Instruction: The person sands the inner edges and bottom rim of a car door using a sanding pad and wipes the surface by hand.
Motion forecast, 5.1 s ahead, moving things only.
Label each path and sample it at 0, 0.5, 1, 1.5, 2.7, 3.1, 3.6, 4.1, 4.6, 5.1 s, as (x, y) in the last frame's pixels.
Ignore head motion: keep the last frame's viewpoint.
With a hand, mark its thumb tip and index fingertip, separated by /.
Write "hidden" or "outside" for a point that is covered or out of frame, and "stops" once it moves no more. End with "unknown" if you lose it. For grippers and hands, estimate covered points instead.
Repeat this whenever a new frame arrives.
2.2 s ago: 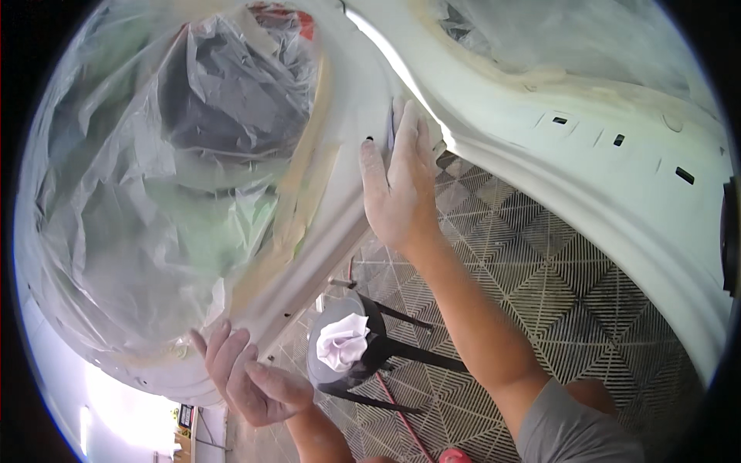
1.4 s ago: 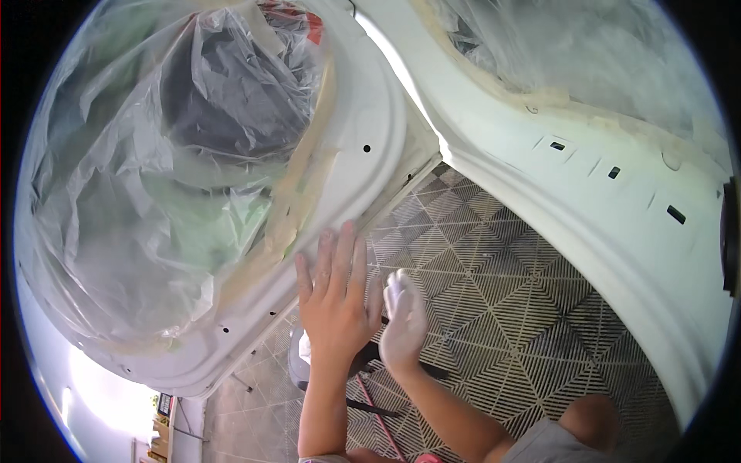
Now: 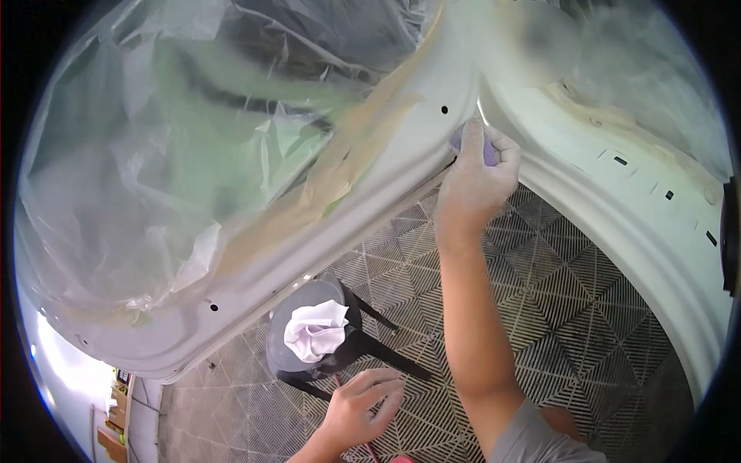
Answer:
purple sanding pad: (475, 145) (419, 195) (417, 195) (485, 244) (474, 224) (399, 222) (376, 221) (461, 134) (549, 227) (453, 183)
left hand: (399, 394)/(403, 383) (399, 391)/(403, 381) (395, 385)/(398, 374) (406, 229)/(408, 176) (404, 269)/(419, 274) (376, 305)/(372, 296) (363, 293)/(360, 278) (375, 281)/(375, 241) (478, 180)/(487, 140) (415, 388)/(411, 375)
right hand: (467, 125)/(473, 138) (426, 160)/(429, 170) (408, 164)/(414, 168) (493, 236)/(493, 231) (471, 222)/(469, 196) (391, 224)/(389, 199) (378, 233)/(379, 221) (465, 150)/(461, 133) (538, 223)/(540, 207) (453, 180)/(442, 182)

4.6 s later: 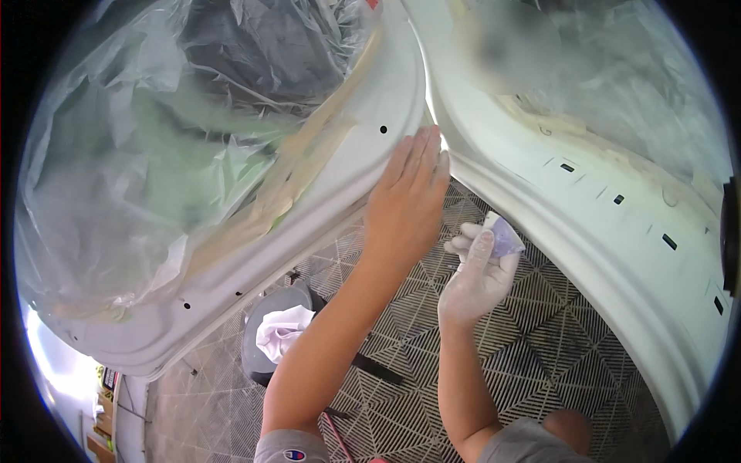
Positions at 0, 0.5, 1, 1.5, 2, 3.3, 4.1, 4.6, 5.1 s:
purple sanding pad: (501, 237) (404, 197) (427, 149) (382, 198) (445, 117) (376, 218) (462, 252) (467, 249) (386, 218)
left hand: (433, 193)/(441, 156) (377, 389)/(373, 376) (385, 401)/(388, 391) (382, 404)/(385, 397) (370, 415)/(374, 408) (370, 409)/(371, 398) (319, 279)/(302, 242) (455, 177)/(457, 151) (376, 296)/(377, 283)
right hand: (489, 234)/(493, 219) (404, 195)/(395, 197) (413, 139)/(413, 152) (386, 168)/(387, 175) (434, 101)/(434, 106) (348, 202)/(361, 209) (457, 252)/(473, 242) (461, 250)/(455, 241) (388, 220)/(388, 190)

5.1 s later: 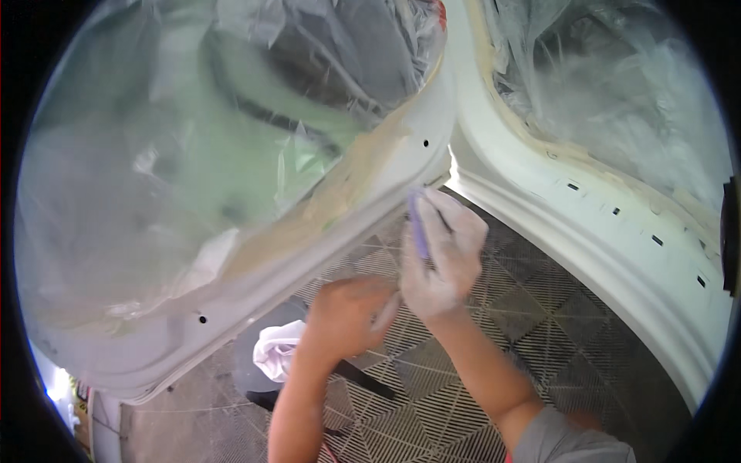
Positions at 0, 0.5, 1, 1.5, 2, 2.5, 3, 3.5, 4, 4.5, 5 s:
purple sanding pad: (418, 226) (418, 187) (387, 185) (383, 201) (417, 151) (375, 183) (381, 186) (408, 157) (407, 158) (401, 172) (394, 185)
left hand: (393, 305)/(393, 292) (371, 311)/(367, 305) (361, 319)/(356, 310) (365, 318)/(360, 309) (371, 317)/(369, 309) (356, 316)/(352, 309) (353, 314)/(352, 308) (380, 311)/(373, 304) (350, 321)/(351, 313) (282, 308)/(294, 297) (245, 311)/(266, 296)
right hand: (416, 228)/(425, 199) (419, 197)/(418, 170) (399, 205)/(392, 173) (389, 230)/(380, 191) (416, 194)/(416, 146) (380, 221)/(387, 175) (380, 220)/(393, 175) (400, 201)/(415, 159) (391, 212)/(398, 173) (339, 265)/(333, 227) (398, 219)/(397, 182)

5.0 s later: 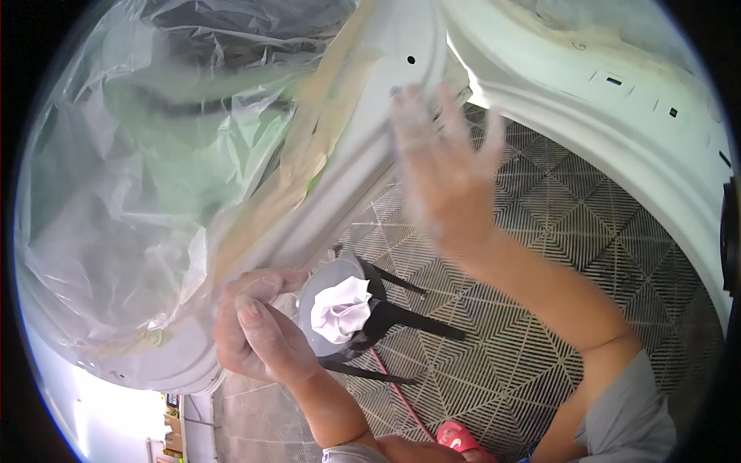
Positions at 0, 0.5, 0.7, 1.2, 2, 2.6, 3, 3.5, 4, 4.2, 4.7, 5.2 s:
purple sanding pad: (395, 118) (436, 90) (450, 80) (496, 68) (416, 145) (389, 166) (411, 131) (419, 127) (405, 140) (410, 120) (446, 55) (423, 59)
left hand: (248, 300)/(276, 276) (297, 278)/(309, 250) (366, 249)/(358, 210) (463, 163)/(461, 121) (328, 344)/(324, 319) (311, 373)/(302, 360) (306, 379)/(299, 357) (318, 375)/(306, 348) (338, 357)/(346, 330) (317, 360)/(326, 324) (399, 289)/(416, 267) (377, 312)/(387, 282)
right hand: (411, 155)/(396, 114) (375, 202)/(354, 167) (451, 108)/(441, 71) (505, 65)/(504, 51) (404, 115)/(416, 122) (361, 133)/(376, 137) (385, 107)/(405, 112) (397, 102)/(420, 110) (381, 109)/(402, 110) (397, 86)/(411, 92) (423, 36)/(435, 37) (402, 45)/(412, 44)

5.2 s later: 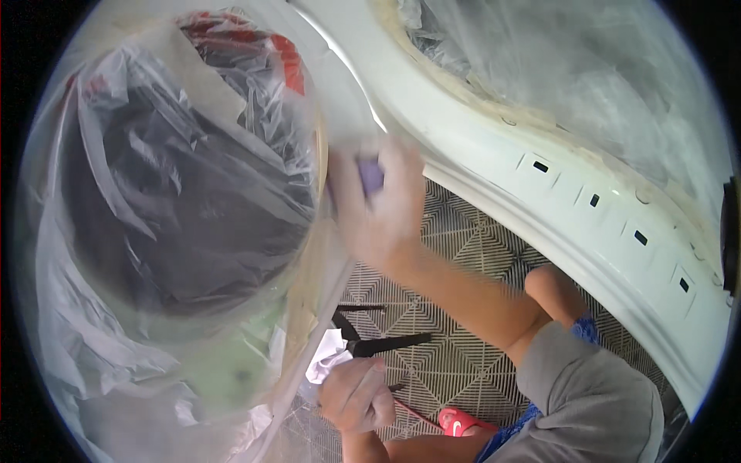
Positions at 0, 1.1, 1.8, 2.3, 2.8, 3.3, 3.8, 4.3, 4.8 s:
purple sanding pad: (364, 176) (365, 231) (381, 209) (384, 200) (388, 184) (389, 177) (404, 217) (386, 191) (383, 221)
left hand: (376, 383)/(378, 365) (411, 395)/(410, 381) (432, 400)/(428, 389) (427, 400)/(425, 388) (422, 404)/(422, 392) (426, 401)/(424, 390) (438, 396)/(435, 387) (447, 388)/(441, 379) (441, 391)/(434, 381)
right hand: (339, 159)/(351, 163) (344, 209)/(352, 210) (355, 183)/(365, 187) (356, 177)/(371, 180) (361, 160)/(370, 166) (356, 163)/(369, 167) (387, 207)/(402, 190) (357, 179)/(376, 177) (356, 198)/(372, 197)

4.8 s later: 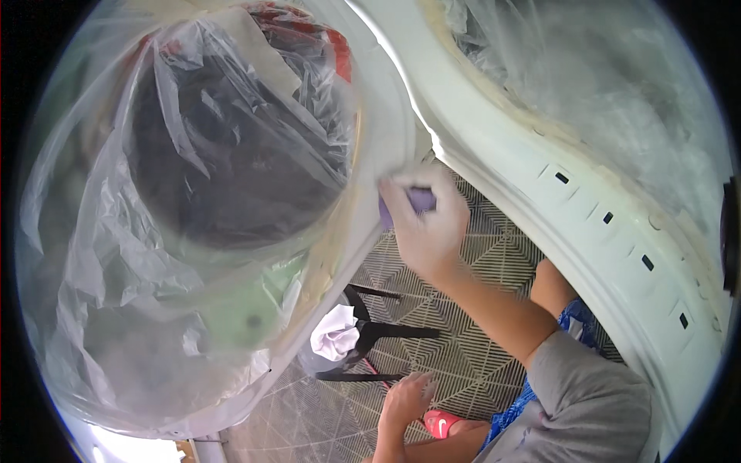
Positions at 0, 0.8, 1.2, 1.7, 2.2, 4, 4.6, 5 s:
purple sanding pad: (409, 203) (407, 223) (427, 293) (419, 351) (430, 175) (430, 138) (434, 187) (428, 142)
left hand: (437, 384)/(432, 373) (439, 387)/(429, 373) (431, 362)/(428, 352) (406, 346)/(419, 357) (444, 368)/(440, 369) (459, 377)/(450, 371) (462, 385)/(452, 377) (463, 389)/(451, 378)
right hand: (387, 178)/(401, 179) (401, 185)/(409, 189) (414, 282)/(428, 279) (428, 352)/(417, 344) (408, 168)/(417, 170) (401, 129)/(418, 140) (407, 183)/(420, 192) (402, 137)/(413, 144)

